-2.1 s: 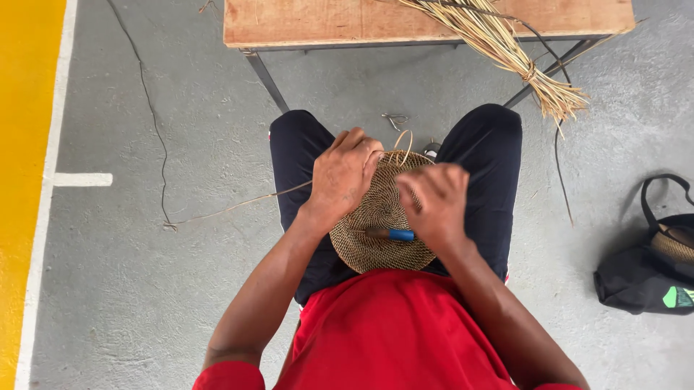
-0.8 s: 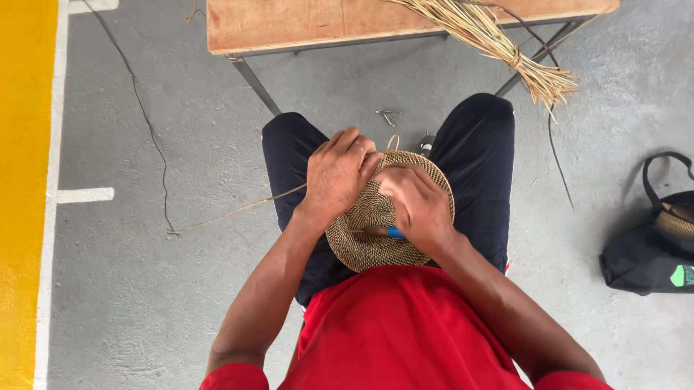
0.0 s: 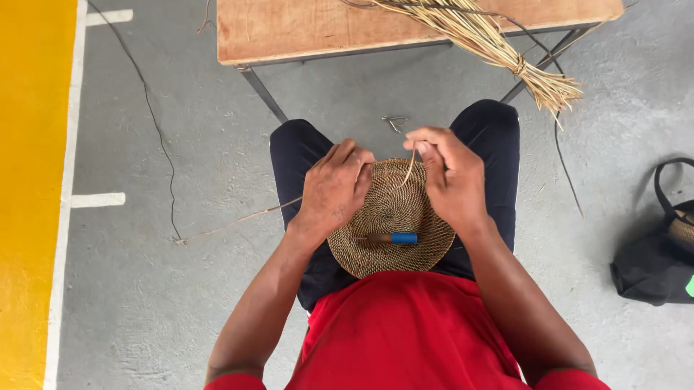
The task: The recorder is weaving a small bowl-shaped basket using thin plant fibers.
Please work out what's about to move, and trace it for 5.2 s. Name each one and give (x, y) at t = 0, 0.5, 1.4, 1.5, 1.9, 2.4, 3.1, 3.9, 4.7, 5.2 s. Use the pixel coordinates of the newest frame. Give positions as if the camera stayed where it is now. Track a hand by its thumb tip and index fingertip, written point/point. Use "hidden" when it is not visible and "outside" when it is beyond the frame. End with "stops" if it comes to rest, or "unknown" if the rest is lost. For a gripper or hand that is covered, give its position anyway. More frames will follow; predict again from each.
short pale weaving fiber: (412, 165) (408, 154) (395, 146) (399, 145) (400, 147) (400, 146) (405, 156) (407, 160) (405, 146) (409, 149)
long thin brown core fiber: (258, 213) (251, 211) (252, 206) (253, 204) (256, 203) (257, 201) (258, 202) (282, 203) (262, 195) (262, 194)
left hand: (366, 168)/(367, 163) (372, 166)/(368, 160) (371, 161)/(367, 158) (375, 161)/(371, 157) (376, 160)/(374, 159) (378, 161)/(374, 158) (378, 162)/(361, 167) (385, 168)/(360, 170) (379, 156)/(376, 154) (382, 159)/(381, 154)
right hand: (422, 143)/(412, 134) (390, 144)/(391, 138) (413, 164)/(412, 157) (415, 163)/(415, 159) (415, 166)/(415, 160) (452, 144)/(444, 139) (407, 158)/(414, 155) (408, 167)/(412, 160) (417, 164)/(415, 153) (419, 165)/(414, 158)

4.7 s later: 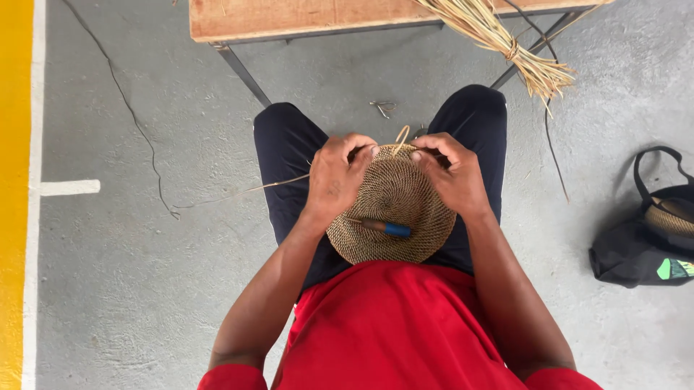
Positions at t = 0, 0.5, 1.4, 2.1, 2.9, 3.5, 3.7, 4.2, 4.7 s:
left hand: (376, 148)/(373, 145) (380, 151)/(378, 146) (382, 152)/(379, 148) (377, 151)/(375, 145) (380, 152)/(379, 150) (383, 151)/(385, 147) (385, 151)/(387, 150) (384, 151)/(384, 152) (383, 153)/(382, 147)
right hand: (415, 156)/(413, 144) (417, 156)/(412, 149) (431, 158)/(419, 155) (424, 164)/(425, 156) (419, 165)/(426, 145) (428, 161)/(425, 157) (431, 163)/(428, 159) (423, 159)/(421, 153) (396, 162)/(399, 153)

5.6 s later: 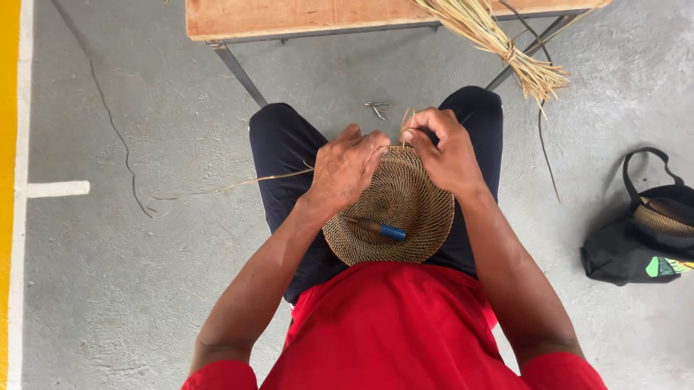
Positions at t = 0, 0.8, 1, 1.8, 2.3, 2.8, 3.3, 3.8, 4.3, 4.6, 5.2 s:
short pale weaving fiber: (407, 125) (400, 125) (393, 139) (402, 148) (404, 133) (402, 136) (397, 134) (396, 136) (394, 139) (394, 126) (380, 141)
left hand: (381, 147)/(381, 143) (377, 144)/(375, 137) (376, 145)/(372, 140) (370, 150)/(372, 139) (368, 147)/(371, 136) (370, 150)/(371, 144) (372, 151)/(371, 146) (372, 152)/(371, 147) (370, 148)/(369, 142) (368, 149)/(367, 142) (365, 149)/(360, 145)
right hand: (407, 135)/(409, 130) (391, 163)/(394, 157) (385, 172)/(394, 147) (405, 139)/(404, 128) (397, 124)/(398, 118) (390, 130)/(389, 129) (388, 138)/(384, 140) (387, 138)/(385, 144) (392, 137)/(388, 128) (383, 157)/(386, 149) (379, 189)/(382, 183)

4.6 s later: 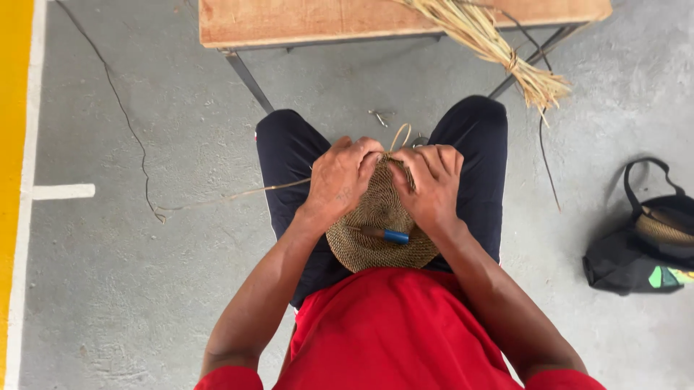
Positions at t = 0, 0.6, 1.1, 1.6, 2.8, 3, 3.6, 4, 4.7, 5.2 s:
short pale weaving fiber: (403, 133) (390, 148) (382, 176) (383, 173) (396, 202) (387, 202) (393, 187) (393, 185) (391, 189) (396, 182)
long thin brown core fiber: (245, 193) (245, 195) (247, 195) (251, 203) (217, 182) (220, 184) (249, 186) (236, 183) (240, 185) (246, 182)
left hand: (377, 155)/(376, 148) (375, 155)/(369, 151) (375, 158)/(370, 153) (381, 160)/(370, 161) (367, 170)/(345, 181) (374, 181)/(351, 193) (373, 161)/(368, 156) (375, 160)/(372, 159) (392, 157)/(369, 162) (380, 159)/(378, 154)
right hand: (391, 163)/(396, 156) (387, 195)/(391, 189) (381, 201)/(379, 198) (379, 201)/(381, 195) (398, 166)/(403, 160) (396, 162)/(404, 157) (419, 159)/(415, 150) stops

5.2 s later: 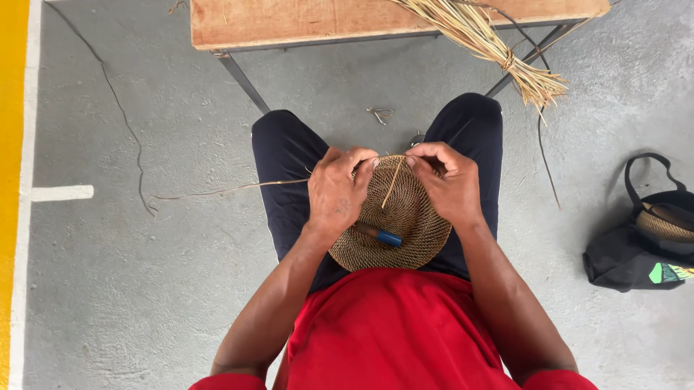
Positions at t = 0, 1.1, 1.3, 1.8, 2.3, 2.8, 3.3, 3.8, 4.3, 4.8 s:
short pale weaving fiber: (391, 183) (411, 140) (413, 147) (417, 146) (404, 143) (391, 161) (411, 144) (413, 130) (405, 145) (404, 145)
right hand: (410, 160)/(409, 153) (417, 132)/(413, 120) (409, 138)/(409, 128) (410, 139)/(409, 134) (408, 146)/(409, 123) (391, 185)/(390, 183) (400, 156)/(397, 152) (409, 137)/(423, 118) (405, 137)/(402, 129) (402, 139)/(400, 130)

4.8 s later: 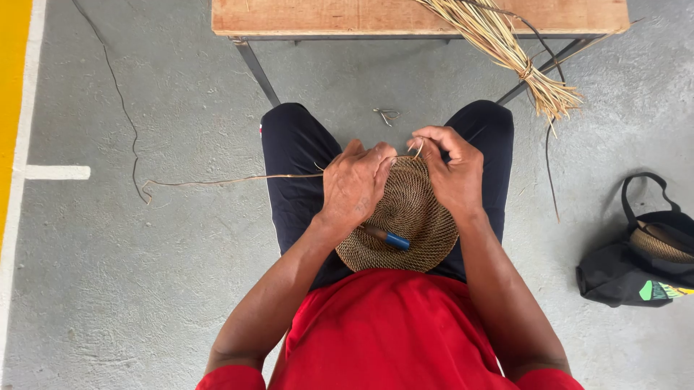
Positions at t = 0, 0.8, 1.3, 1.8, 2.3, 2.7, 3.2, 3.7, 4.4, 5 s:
left hand: (395, 158)/(387, 159) (393, 160)/(389, 158) (393, 160)/(389, 160) (395, 160)/(389, 161) (396, 159)/(390, 162) (394, 161)/(390, 162) (393, 159)/(392, 156) (395, 163)/(411, 149) (390, 164)/(407, 143) (393, 162)/(389, 160)
right hand: (418, 141)/(416, 132) (417, 142)/(416, 140) (414, 147)/(418, 140) (411, 149)/(416, 139) (415, 147)/(413, 149) (414, 149)/(408, 153) (414, 166)/(419, 159) (413, 142)/(414, 136) (411, 169)/(411, 165) (409, 173)/(411, 170)

